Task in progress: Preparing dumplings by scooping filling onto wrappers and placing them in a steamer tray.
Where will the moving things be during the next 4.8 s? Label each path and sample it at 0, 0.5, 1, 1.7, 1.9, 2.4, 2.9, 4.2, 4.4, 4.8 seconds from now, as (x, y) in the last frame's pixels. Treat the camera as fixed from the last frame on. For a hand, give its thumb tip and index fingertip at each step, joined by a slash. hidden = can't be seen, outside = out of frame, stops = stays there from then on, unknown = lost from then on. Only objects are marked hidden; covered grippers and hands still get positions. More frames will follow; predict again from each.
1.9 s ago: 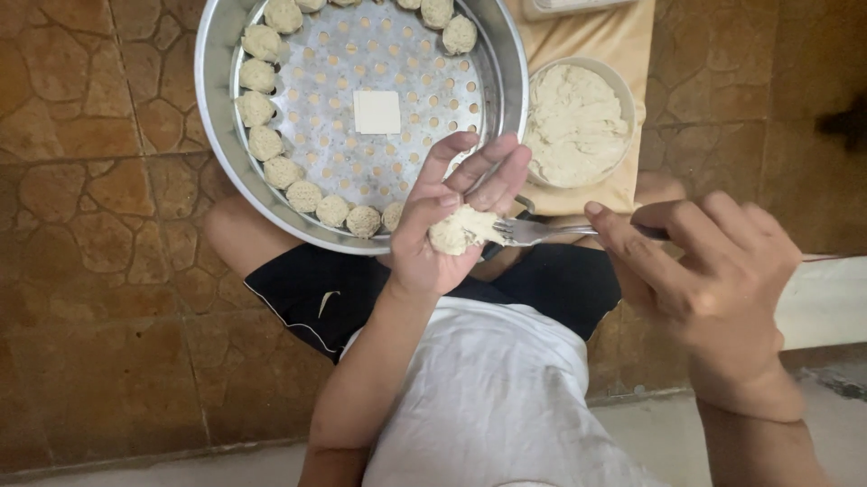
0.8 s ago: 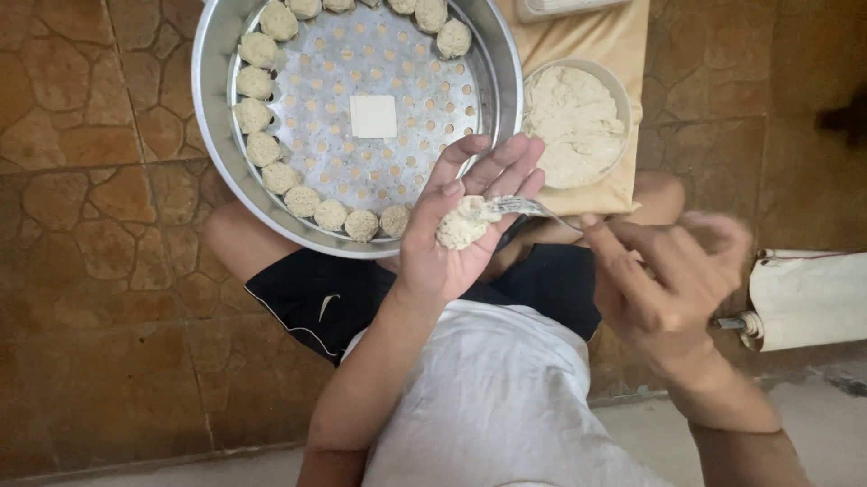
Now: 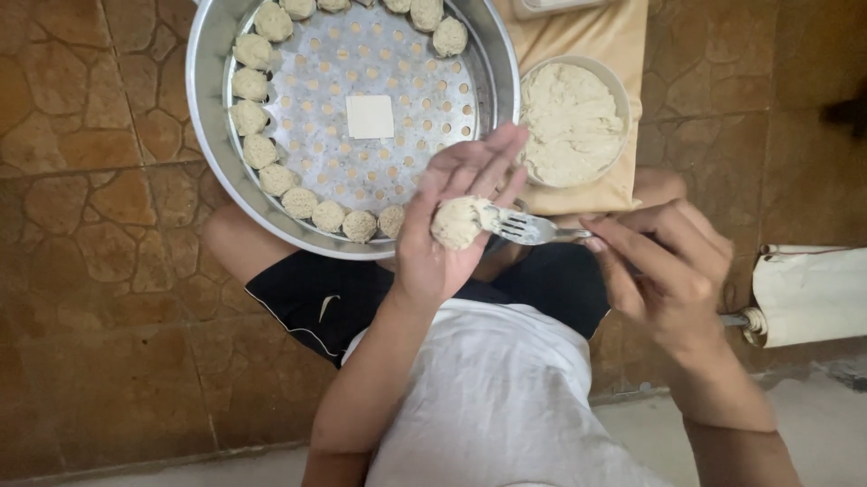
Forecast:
metal fork: (564, 234) (575, 234) (572, 225) (562, 235) (563, 233) (547, 249) (565, 246) (573, 223) (574, 223) (593, 238)
left hand: (435, 181)/(477, 155) (470, 193)/(479, 152) (446, 173)/(474, 151) (467, 176)/(483, 152) (463, 173)/(481, 149) (461, 177)/(473, 150) (455, 176)/(469, 148) (465, 180)/(484, 150) (437, 170)/(484, 142) (455, 184)/(468, 138)
right hand: (593, 238)/(589, 220) (619, 225)/(616, 223) (611, 221)/(600, 209) (603, 233)/(586, 224) (605, 227)/(590, 222) (585, 235)/(572, 233) (612, 236)/(592, 227) (619, 218)/(604, 215) (612, 221)/(595, 211) (625, 227)/(618, 218)

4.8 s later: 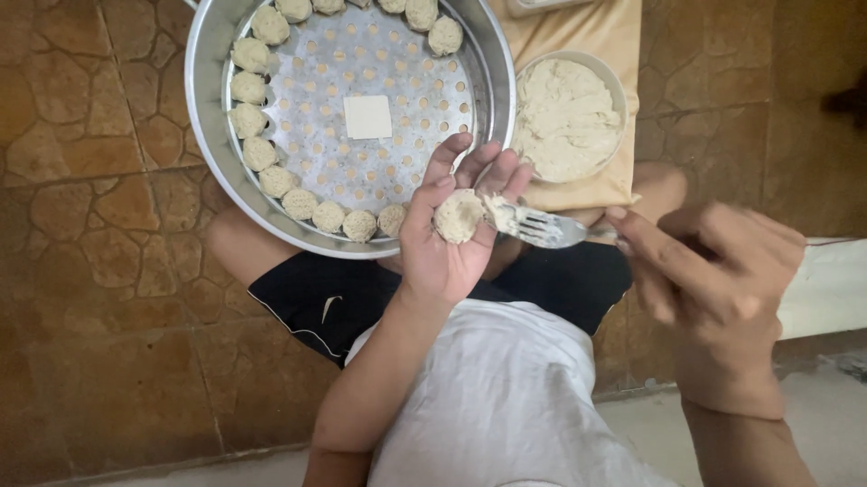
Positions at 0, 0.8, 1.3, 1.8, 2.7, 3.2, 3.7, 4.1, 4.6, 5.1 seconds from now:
metal fork: (591, 234) (554, 245) (552, 240) (548, 240) (562, 229) (553, 232) (545, 232) (547, 230) (559, 230) (565, 244)
left hand: (450, 182)/(463, 136) (444, 185)/(458, 146) (447, 183)/(456, 141) (447, 179)/(456, 143) (409, 198)/(451, 127) (436, 185)/(450, 129) (455, 194)/(454, 135) (458, 193)/(455, 138) (452, 192)/(451, 139) (448, 190)/(444, 140)
right hand: (622, 222)/(615, 213) (595, 236)/(578, 229) (584, 233)/(573, 223) (580, 237)/(571, 225) (596, 226)/(585, 210) (587, 230)/(573, 214) (579, 226)/(564, 217) (582, 226)/(569, 214) (598, 226)/(579, 214) (602, 240)/(594, 237)

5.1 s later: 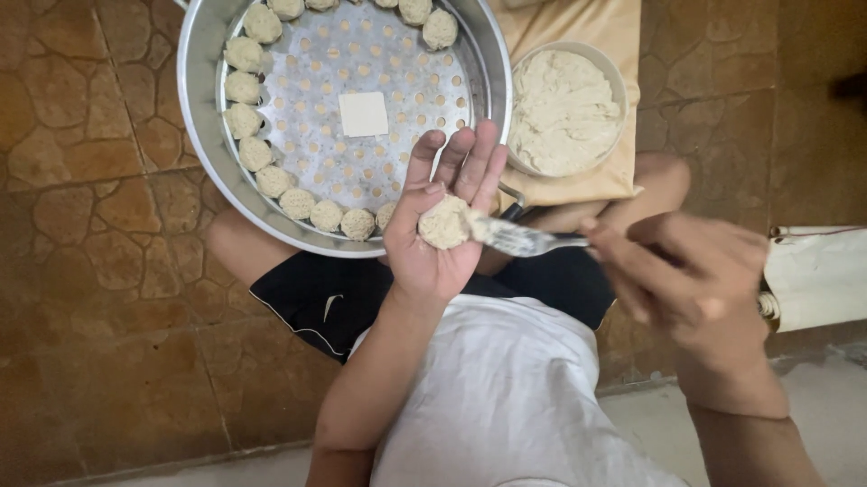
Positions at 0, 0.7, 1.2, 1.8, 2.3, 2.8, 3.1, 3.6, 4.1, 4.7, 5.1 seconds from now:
metal fork: (564, 241) (545, 225) (555, 236) (556, 223) (568, 222) (566, 232) (555, 226) (558, 226) (531, 237) (559, 223) (568, 231)
left hand: (442, 189)/(437, 139) (447, 192)/(445, 137) (428, 183)/(439, 126) (453, 192)/(457, 135) (449, 190)/(452, 137) (447, 182)/(455, 130) (448, 185)/(454, 136) (451, 185)/(454, 137) (447, 181)/(452, 139) (434, 189)/(459, 118) (455, 185)/(461, 131)
right hand: (601, 236)/(593, 234) (583, 219)/(570, 212) (593, 226)/(581, 224) (592, 213)/(574, 204) (605, 220)/(594, 206) (601, 226)/(590, 222) (588, 224)/(580, 213) (589, 237)/(585, 222) (566, 239)/(549, 223) (594, 222)/(583, 211) (598, 227)/(591, 214)

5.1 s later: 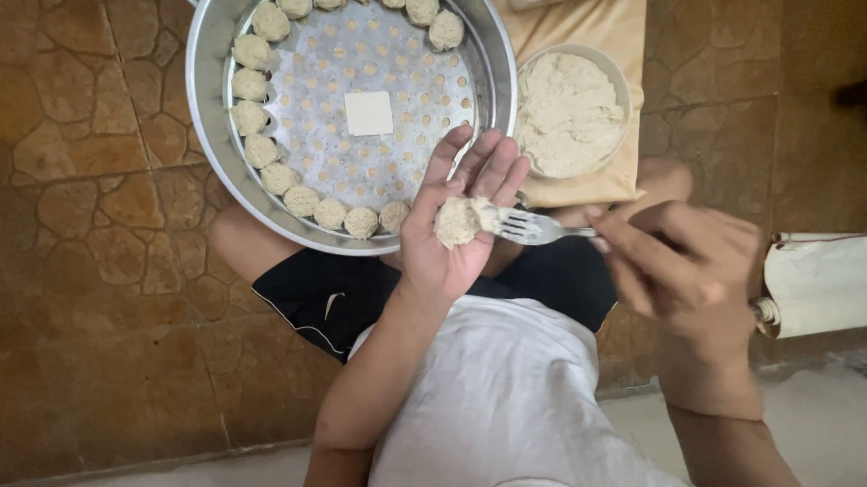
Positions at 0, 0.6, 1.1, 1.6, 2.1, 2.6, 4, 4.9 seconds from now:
metal fork: (572, 231) (555, 217) (565, 220) (571, 217) (642, 177) (623, 135) (719, 120) (719, 120)
round filled dumpling: (457, 222) (463, 220) (464, 220) (463, 219) (441, 209) (423, 204) (475, 147) (501, 172)
left hand: (460, 184)/(466, 130) (468, 186)/(475, 134) (466, 198)/(472, 135) (465, 186)/(470, 135) (427, 166)/(436, 130) (413, 180)/(415, 123) (317, 100)/(343, 53) (391, 69)/(414, 47)
right hand: (601, 228)/(595, 215) (589, 215)/(585, 210) (600, 215)/(587, 210) (613, 214)/(596, 206) (665, 192)/(672, 167) (638, 141)/(640, 130) (482, 169)/(458, 126) (502, 157)/(490, 156)

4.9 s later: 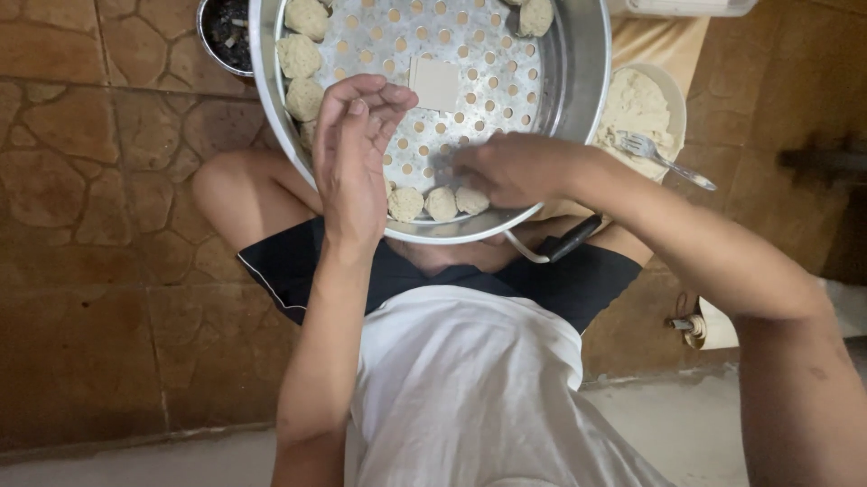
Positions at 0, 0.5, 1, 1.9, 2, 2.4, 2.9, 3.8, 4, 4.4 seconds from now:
metal fork: (667, 162) (667, 162) (667, 162) (667, 162) (667, 162) (599, 138) (630, 96) (571, 118) (579, 121) (588, 124)
square dumpling wrapper: (433, 84) (433, 84) (434, 79) (445, 136) (446, 149) (443, 150) (442, 155) (449, 153) stops
left hand: (360, 108)/(382, 84) (355, 102)/(372, 78) (364, 91)/(384, 73) (423, 136)/(443, 102) (430, 146)/(443, 108) (426, 145)/(436, 118) (424, 152)/(438, 125) stops
right hand: (478, 180)/(467, 179) (449, 117)/(440, 75) (443, 105)/(443, 56) (443, 187)/(443, 172) (492, 184)/(481, 160) (613, 161)/(614, 130) (660, 126)/(664, 110) (575, 111)/(599, 122) (576, 126)/(589, 135) (588, 127)/(596, 135)

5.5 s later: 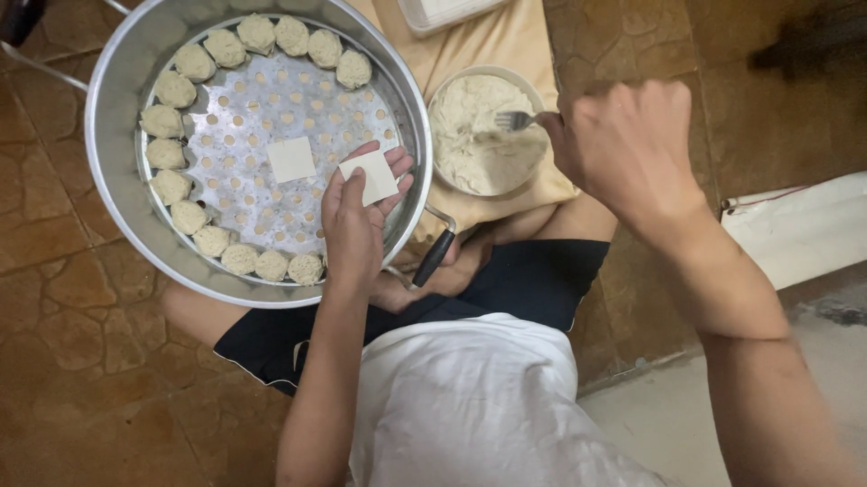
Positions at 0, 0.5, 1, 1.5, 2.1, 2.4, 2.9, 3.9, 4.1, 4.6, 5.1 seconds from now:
metal fork: (534, 119) (497, 113) (506, 116) (512, 117) (528, 103) (535, 104) (548, 133) (505, 136) (508, 138) (514, 147) (521, 137)
right hand: (549, 111)/(608, 127) (513, 104)/(541, 116) (519, 114)/(532, 116) (523, 121)/(533, 134) (545, 104)/(556, 109) (554, 100)/(576, 115) (565, 126)/(621, 141) (523, 137)/(547, 148) (522, 138)/(544, 153) (528, 150)/(539, 163) (535, 142)/(543, 150)

